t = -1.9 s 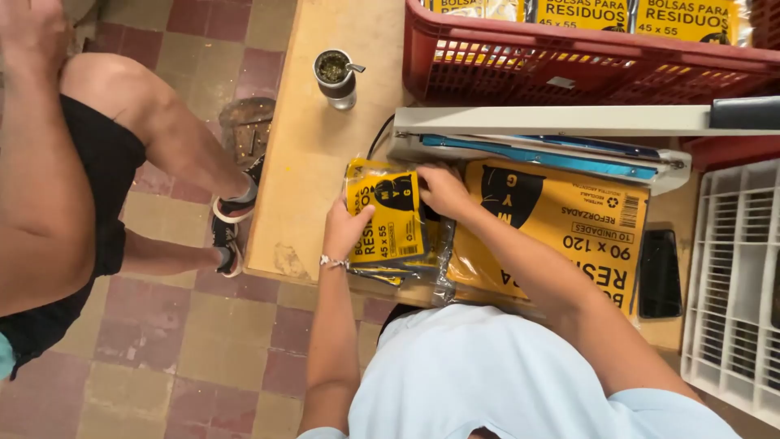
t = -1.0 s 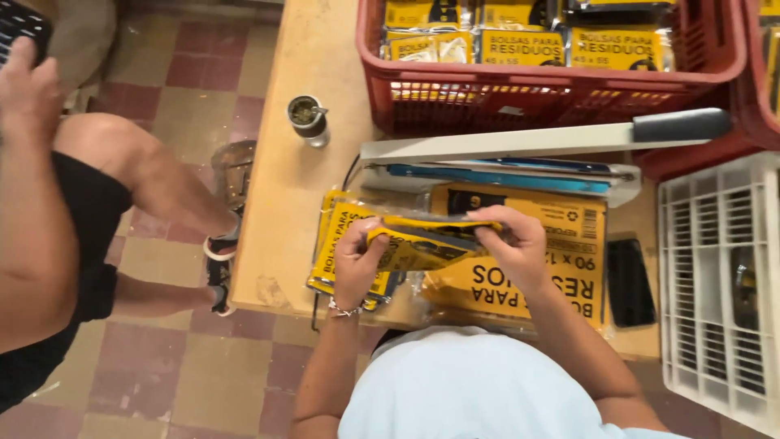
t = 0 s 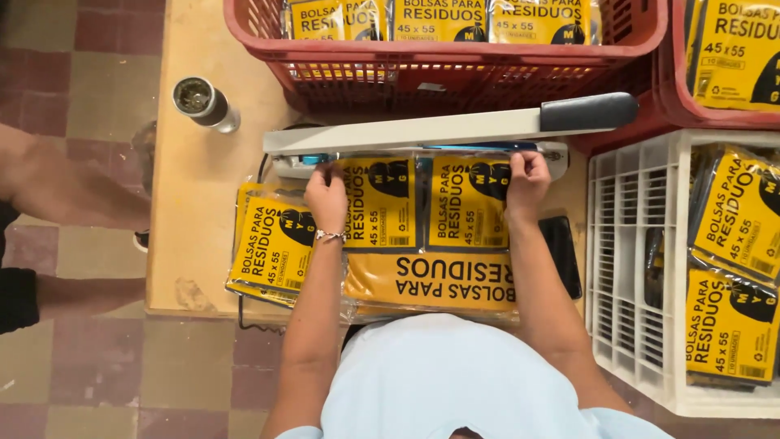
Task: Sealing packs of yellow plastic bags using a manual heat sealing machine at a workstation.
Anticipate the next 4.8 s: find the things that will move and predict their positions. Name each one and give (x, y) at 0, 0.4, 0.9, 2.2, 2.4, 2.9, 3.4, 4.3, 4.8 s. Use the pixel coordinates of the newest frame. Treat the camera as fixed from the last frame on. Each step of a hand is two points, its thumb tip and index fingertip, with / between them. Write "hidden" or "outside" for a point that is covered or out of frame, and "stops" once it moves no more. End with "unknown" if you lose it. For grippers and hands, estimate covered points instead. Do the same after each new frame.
heat sealer lever arm: (451, 127) (451, 127) (451, 127) (451, 127) (451, 127) (449, 129) (418, 147) stops
left hand: (337, 168)/(339, 165) (334, 170)/(325, 168) (348, 169)/(332, 167) (424, 213)/(417, 176) (421, 213)/(415, 176) (473, 255)/(472, 206) (386, 223)/(366, 203) (364, 193)/(337, 185) (362, 193)/(336, 185)
right hand: (514, 157)/(513, 157) (507, 158)/(525, 141) (411, 221)/(426, 179) (428, 205)/(439, 161) (426, 206)/(438, 162) (490, 92)/(507, 96) (467, 134)/(480, 124) (462, 144)/(484, 124) (458, 144)/(486, 121)

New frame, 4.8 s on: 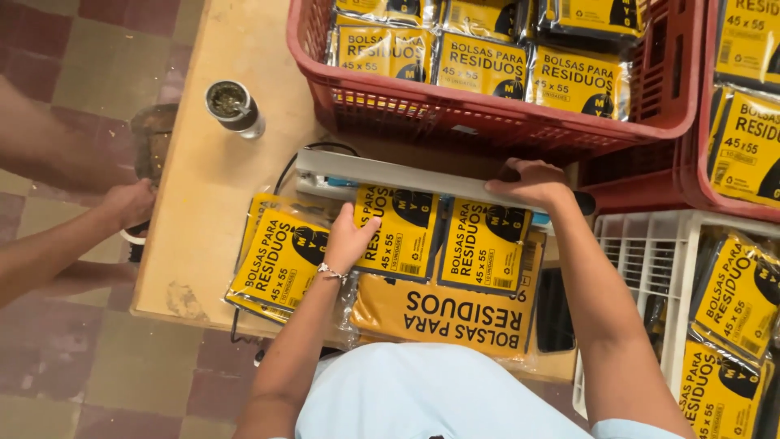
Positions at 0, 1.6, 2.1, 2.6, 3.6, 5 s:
heat sealer lever arm: (439, 183) (495, 180) stops
yellow 45x55 bag pack: (396, 232) (483, 284) outside hidden hidden hidden
yellow 45x55 bag pack: (280, 259) (280, 259) (280, 259) (302, 255) (291, 278) (389, 240)
left hand: (382, 220)/(354, 206) (455, 273)/(451, 253) (447, 288)/(447, 271) (297, 264)/(258, 249) (254, 279)/(225, 274) (353, 201)/(355, 200)
right hand: (483, 186)/(507, 166) (507, 318)/(516, 288) outside (649, 307)/(636, 278) (335, 274)/(321, 262) (524, 212)/(530, 207)

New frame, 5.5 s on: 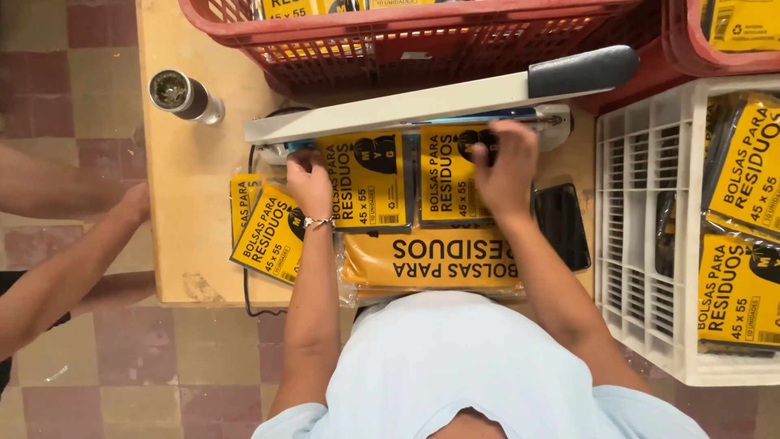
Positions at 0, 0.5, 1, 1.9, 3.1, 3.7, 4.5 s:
heat sealer lever arm: (441, 101) (441, 101) (441, 101) (406, 121) (409, 123) (404, 124) (430, 112)
yellow 45x55 bag pack: (366, 182) (366, 182) (366, 181) (367, 183) (368, 186) (365, 183) (365, 216)
left hand: (310, 154)/(312, 154) (313, 152)/(311, 152) (312, 152)/(304, 154) (314, 155)/(308, 155) (338, 172)/(316, 168) (343, 175)/(315, 166) (334, 225)/(333, 221)
right hand: (474, 141)/(486, 126) (422, 193)/(433, 155) (426, 190)/(433, 158) (472, 104)/(486, 95) (459, 107)/(486, 96) (462, 111)/(486, 94) (463, 187)/(477, 178)

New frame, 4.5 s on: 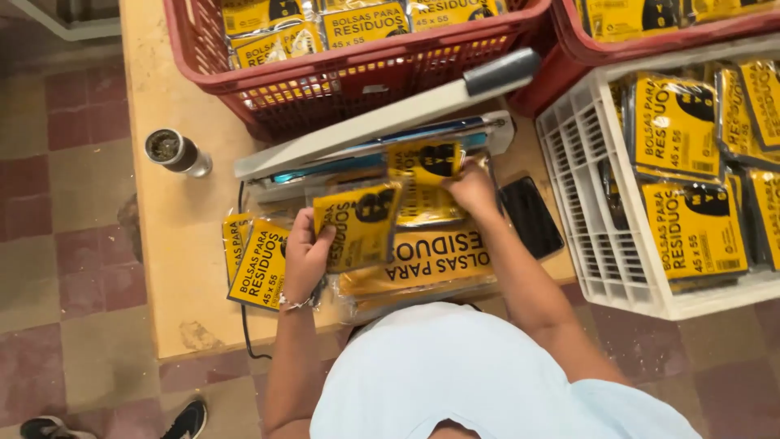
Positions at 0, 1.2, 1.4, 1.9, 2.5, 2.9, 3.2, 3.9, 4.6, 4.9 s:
yellow 45x55 bag pack: (356, 226) outside hidden hidden hidden hidden hidden hidden hidden hidden
yellow 45x55 bag pack: (264, 265) (264, 265) (264, 265) (292, 266) (287, 258) (384, 229) (374, 209) (357, 205) stops
yellow 45x55 bag pack: hidden hidden hidden hidden hidden (427, 222) (435, 197) (442, 186) stops
left hand: (330, 227)/(329, 224) (411, 221)/(406, 214) (338, 243)/(326, 236) (286, 253)/(248, 248) (266, 279)/(257, 272) (345, 208)/(351, 201) (332, 191)/(333, 191) (309, 181)/(306, 185) stops
right hand: (438, 183)/(449, 175) outside (733, 138)/(726, 114) (315, 294)/(316, 272) (328, 259)/(332, 204) (430, 192)/(421, 198) (446, 161)/(447, 160) (473, 146)/(484, 138) (440, 165)/(455, 152) (445, 165)/(456, 150)

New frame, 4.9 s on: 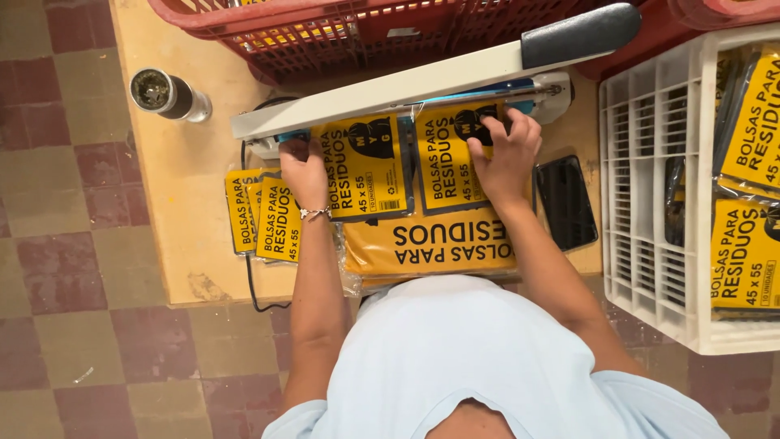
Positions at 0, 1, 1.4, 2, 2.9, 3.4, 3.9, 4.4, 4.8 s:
heat sealer lever arm: (436, 77) (420, 83) (406, 99) (401, 103) (402, 103) (395, 105) (417, 93) stops
yellow 45x55 bag pack: (363, 167) (363, 168) (368, 166) (361, 169) (359, 168) (361, 168) (350, 180) (419, 213) (500, 211)
left hand: (308, 140)/(305, 144) (317, 136)/(311, 144) (315, 141)/(309, 146) (326, 159)/(318, 158) (330, 152)/(321, 161) (330, 158)/(310, 151) (322, 187)/(320, 177) (385, 221)/(386, 198) (476, 214)/(467, 197)
right hand: (470, 136)/(486, 121) (444, 104)/(460, 89) (463, 64)/(491, 66) (451, 84)/(477, 60) (450, 88)/(478, 62) (451, 79)/(472, 69) (470, 142)/(499, 132) (476, 200)/(480, 188) (521, 242)/(556, 214)

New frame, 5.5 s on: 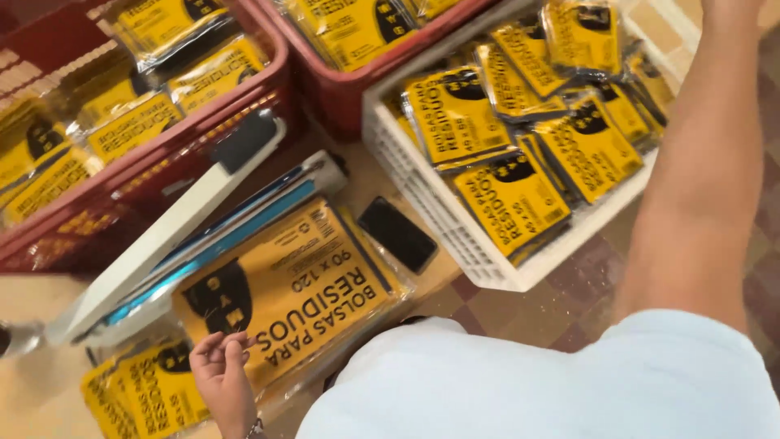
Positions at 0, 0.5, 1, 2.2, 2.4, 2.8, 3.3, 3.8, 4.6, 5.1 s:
heat sealer lever arm: (168, 226) (168, 226) (168, 226) (168, 226) (168, 226) (168, 226) (168, 226) (168, 226) (204, 222) (212, 236)
yellow 45x55 bag pack: (165, 388) (186, 376) (200, 376) (289, 299) (292, 299) (238, 299) (221, 302) (223, 299) (223, 296) (229, 302)
yellow 45x55 bag pack: hidden hidden hidden hidden hidden (293, 266) (288, 246) (279, 246) (270, 250) (270, 250)
left hand: (230, 341)/(220, 338) (156, 389)/(119, 405) (171, 367)/(151, 377) (233, 304)/(232, 304) (232, 303)/(233, 306) (173, 311)/(177, 312) (151, 315)/(155, 316) (153, 315)/(157, 314) (153, 315)/(159, 316) (166, 313)/(171, 319)

